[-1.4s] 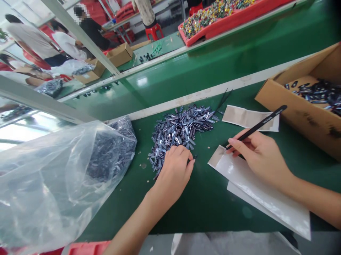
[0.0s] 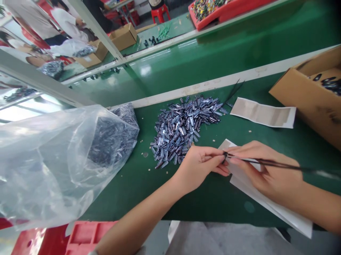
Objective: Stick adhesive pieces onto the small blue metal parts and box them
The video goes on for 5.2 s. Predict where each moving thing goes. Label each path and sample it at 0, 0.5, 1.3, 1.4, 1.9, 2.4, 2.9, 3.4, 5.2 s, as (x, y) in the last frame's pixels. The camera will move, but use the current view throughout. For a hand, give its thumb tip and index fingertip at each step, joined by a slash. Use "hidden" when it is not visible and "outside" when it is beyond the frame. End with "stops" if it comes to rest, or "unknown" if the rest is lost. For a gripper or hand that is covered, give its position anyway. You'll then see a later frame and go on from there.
black tweezers: (265, 162) (272, 121) (267, 118) (270, 119) (271, 118) (274, 117) (274, 119) stops
small blue metal part: (224, 157) (308, 81) hidden hidden hidden hidden hidden hidden hidden
small blue metal part: hidden hidden hidden hidden (197, 134) (214, 140) (212, 146) (226, 148) outside
left hand: (230, 159)/(231, 159) outside (223, 152)/(228, 153) (220, 149)/(224, 150) (196, 133)/(198, 137) (209, 142)/(213, 145) (214, 149)/(208, 150) (228, 154)/(226, 151) outside/(330, 110)
right hand: (234, 159)/(232, 161) (242, 131)/(247, 136) (239, 128)/(243, 134) (241, 127)/(245, 134) (242, 127)/(246, 134) (243, 127)/(246, 133) (243, 128)/(246, 135) (243, 130)/(245, 136) (247, 123)/(246, 127)

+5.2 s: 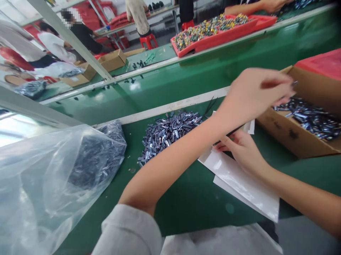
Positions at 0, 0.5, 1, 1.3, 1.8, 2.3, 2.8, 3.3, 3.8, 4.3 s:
black tweezers: (235, 130) (231, 128) (229, 130) (231, 128) (232, 128) (230, 130) (226, 137) (228, 137) (234, 150) (221, 143)
small blue metal part: hidden hidden hidden hidden (185, 153) (199, 162) (207, 164) (207, 164) (208, 159) hidden
left hand: (280, 81)/(264, 122) (209, 161)/(213, 160) (210, 164)/(213, 162) (184, 148)/(183, 149) (187, 152)/(190, 154) (204, 164)/(207, 165) (216, 171)/(214, 170) (216, 171)/(213, 170) (211, 161)/(212, 164) (218, 134)/(219, 138)
right hand: (218, 134)/(219, 137) (214, 140)/(217, 143) (213, 140)/(216, 145) (214, 140)/(217, 146) (214, 139)/(217, 144) (213, 142)/(214, 148) (209, 151)/(211, 155) (209, 152)/(211, 156) (221, 152)/(220, 151) (212, 142)/(216, 147)

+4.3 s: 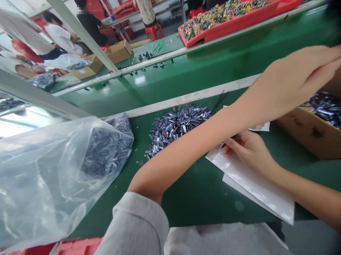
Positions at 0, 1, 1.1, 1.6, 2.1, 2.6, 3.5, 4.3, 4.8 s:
black tweezers: (232, 139) (242, 127) (242, 127) (245, 127) (247, 128) (250, 127) (259, 125) (236, 131) (238, 130)
small blue metal part: hidden hidden hidden (216, 149) (218, 152) (218, 152) (296, 81) hidden hidden
left hand: (231, 129)/(231, 133) (185, 129)/(183, 131) (184, 129)/(183, 131) (220, 154)/(218, 151) (224, 157)/(221, 154) (226, 156)/(221, 154) (273, 84)/(258, 118) (212, 158)/(219, 161) (189, 152)/(189, 153)
right hand: (223, 137)/(226, 142) (222, 138)/(226, 144) (222, 138)/(226, 143) (225, 138)/(227, 143) (225, 140)/(227, 145) (225, 141)/(227, 145) (231, 134)/(234, 136) (219, 142)/(223, 146) (220, 141)/(225, 146)

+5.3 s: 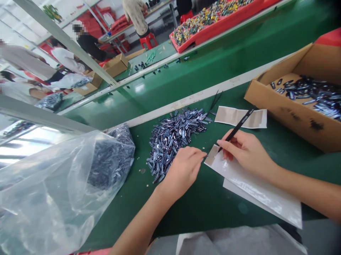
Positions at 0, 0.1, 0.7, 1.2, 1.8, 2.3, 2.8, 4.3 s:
black tweezers: (236, 130) (236, 129) (239, 128) (233, 136) (233, 137) (238, 154) (229, 138) (233, 133)
small blue metal part: (206, 156) (206, 159) (209, 162) (214, 163) (214, 164) (213, 163) hidden hidden
left hand: (200, 159)/(207, 157) (202, 160)/(210, 161) (206, 163)/(213, 162) (221, 167)/(210, 162) (222, 169)/(210, 164) (215, 163)/(207, 159) (251, 87)/(232, 107) (183, 170)/(184, 174)
right hand: (217, 142)/(222, 147) (218, 141)/(223, 147) (220, 138)/(225, 143) (216, 149)/(219, 154) (215, 153)/(218, 157) (221, 159)/(220, 159) (217, 144)/(223, 148) (215, 144)/(220, 149)

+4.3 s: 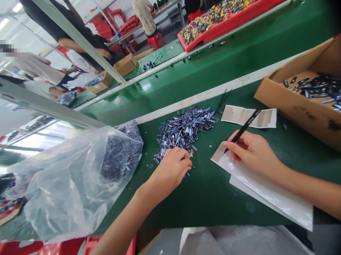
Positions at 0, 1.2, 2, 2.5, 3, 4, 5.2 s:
black tweezers: (242, 131) (246, 137) (261, 125) (246, 129) (267, 147) (242, 132) (242, 132)
small blue metal part: (191, 167) (220, 160) (229, 121) hidden hidden hidden hidden
small blue metal part: hidden hidden hidden hidden hidden (194, 146) (216, 156)
left hand: (190, 166)/(191, 170) (225, 165)/(224, 160) (238, 126)/(239, 124) (238, 116)/(244, 116) (289, 127)/(284, 130) (196, 145)/(197, 147) (222, 162)/(220, 159)
right hand: (223, 142)/(228, 147) (223, 152)/(224, 155) (232, 137)/(234, 139) (226, 142)/(233, 146) (238, 163)/(240, 163) (223, 144)/(227, 147) (223, 143)/(226, 148)

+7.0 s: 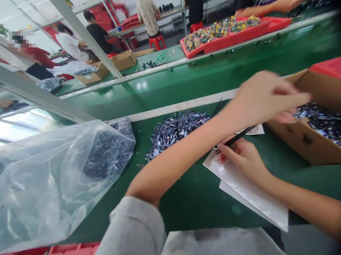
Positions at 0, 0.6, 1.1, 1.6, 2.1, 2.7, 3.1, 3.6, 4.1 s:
black tweezers: (237, 137) (230, 139) (231, 139) (230, 139) (231, 139) (233, 139) (233, 140) (231, 142) (233, 144)
small blue metal part: hidden hidden hidden hidden hidden (182, 165) (182, 169) (211, 167) (211, 168)
left hand: (297, 96)/(293, 113) (204, 165)/(212, 167) (192, 164)/(199, 165) (179, 177)/(176, 178) (176, 176)/(176, 182) (183, 168)/(181, 167) (181, 170)/(183, 173) (215, 172)/(215, 168) (215, 173)/(215, 169)
right hand: (219, 143)/(223, 147) (213, 150)/(217, 155) (213, 151)/(218, 156) (213, 151)/(218, 157) (213, 151)/(219, 157) (214, 151)/(217, 155) (214, 151)/(218, 155) (213, 153)/(217, 158) (214, 158)/(215, 161)

